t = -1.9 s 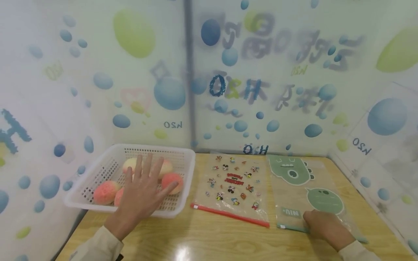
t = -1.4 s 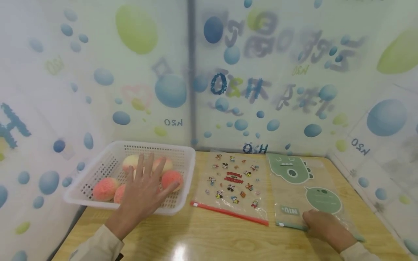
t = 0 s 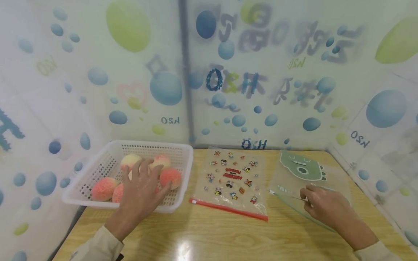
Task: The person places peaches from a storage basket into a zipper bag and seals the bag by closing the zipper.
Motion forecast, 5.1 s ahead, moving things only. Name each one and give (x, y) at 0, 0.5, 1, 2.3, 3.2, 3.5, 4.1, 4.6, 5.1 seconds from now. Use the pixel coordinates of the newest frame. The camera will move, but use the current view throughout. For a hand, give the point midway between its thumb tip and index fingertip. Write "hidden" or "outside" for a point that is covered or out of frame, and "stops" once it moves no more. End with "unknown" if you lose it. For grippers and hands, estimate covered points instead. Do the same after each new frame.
clear zipper bag with green cartoon print: (312, 185) (303, 191) (291, 201) (290, 207) (275, 191) (271, 187) (271, 177) (282, 181) (292, 201)
left hand: (163, 175) (172, 179) (215, 198) (244, 206) (236, 192) (231, 189) (229, 189) (234, 185) (243, 193)
right hand: (302, 202) (285, 205) (267, 215) (260, 206) (274, 214) (279, 212) (283, 200) (270, 199) (266, 203)

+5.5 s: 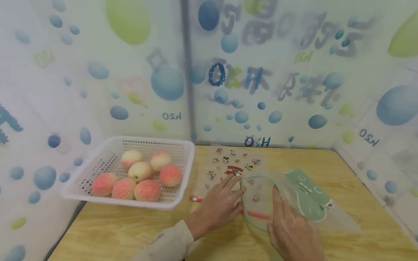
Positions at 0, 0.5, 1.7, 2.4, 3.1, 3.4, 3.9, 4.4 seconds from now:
pink and yellow peach: (170, 175) (170, 175) (174, 175) (175, 175) (174, 176) (173, 177) (173, 173) (172, 165)
left hand: (239, 197) (212, 188) (172, 171) (172, 174) (171, 176) (169, 176) (171, 174) (170, 168)

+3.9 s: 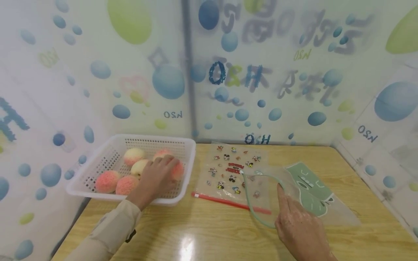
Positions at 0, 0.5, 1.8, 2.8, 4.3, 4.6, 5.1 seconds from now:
pink and yellow peach: (175, 170) (174, 162) (190, 169) (208, 179) (244, 196) (251, 200) (262, 203)
left hand: (173, 171) (172, 165) (189, 171) (209, 181) (243, 199) (250, 205) (260, 210)
right hand: (277, 201) (276, 202) (274, 205) (275, 207) (274, 209) stops

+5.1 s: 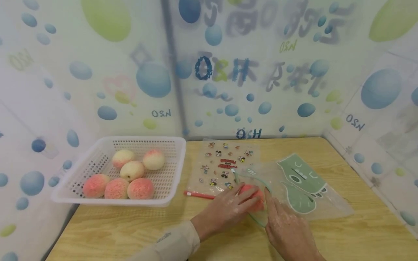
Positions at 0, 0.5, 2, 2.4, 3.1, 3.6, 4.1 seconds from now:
pink and yellow peach: (253, 198) (262, 202) (271, 202) stops
left hand: (251, 205) (249, 213) (176, 177) (143, 186) (141, 188) (142, 187) (145, 184)
right hand: (264, 206) (264, 203) (269, 193) (269, 193) (271, 189) (267, 193) (269, 196)

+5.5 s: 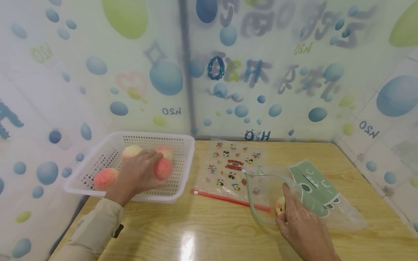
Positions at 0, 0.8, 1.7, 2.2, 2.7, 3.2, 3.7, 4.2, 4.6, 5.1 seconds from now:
pink and yellow peach: (162, 169) (167, 166) (170, 162) (182, 166) (193, 174) (200, 178) (214, 185) (229, 191) (239, 198) (252, 203)
left hand: (161, 170) (164, 169) (167, 164) (180, 169) (189, 176) (197, 179) (212, 186) (224, 194) (236, 201) (251, 206)
right hand: (280, 199) (280, 201) (280, 201) (279, 203) (279, 202) (278, 202) (278, 201) (278, 201) (277, 204) (275, 207)

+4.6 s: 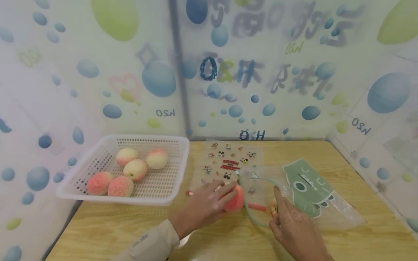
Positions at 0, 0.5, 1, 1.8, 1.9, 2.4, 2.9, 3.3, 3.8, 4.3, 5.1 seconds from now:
clear zipper bag with green cartoon print: (293, 194) (292, 194) (292, 193) (292, 194) (292, 194) (300, 199) stops
pink and yellow peach: (275, 209) (275, 209) (275, 209) (275, 209) (275, 209) (279, 204) (278, 203) (276, 204) (284, 197) (278, 198) (276, 200)
pink and yellow peach: (233, 198) (247, 202) (253, 205) (255, 194) (257, 193) (268, 185) (268, 184) (268, 184) (272, 182) (268, 184) (267, 184)
left hand: (231, 201) (246, 205) (250, 207) (243, 209) (245, 209) (257, 209) (226, 221) (217, 216) (208, 209) (198, 198) (166, 177)
right hand: (271, 202) (270, 205) (269, 207) (269, 207) (268, 207) (275, 196) (274, 198) (279, 193) (291, 184) (284, 186) (280, 190)

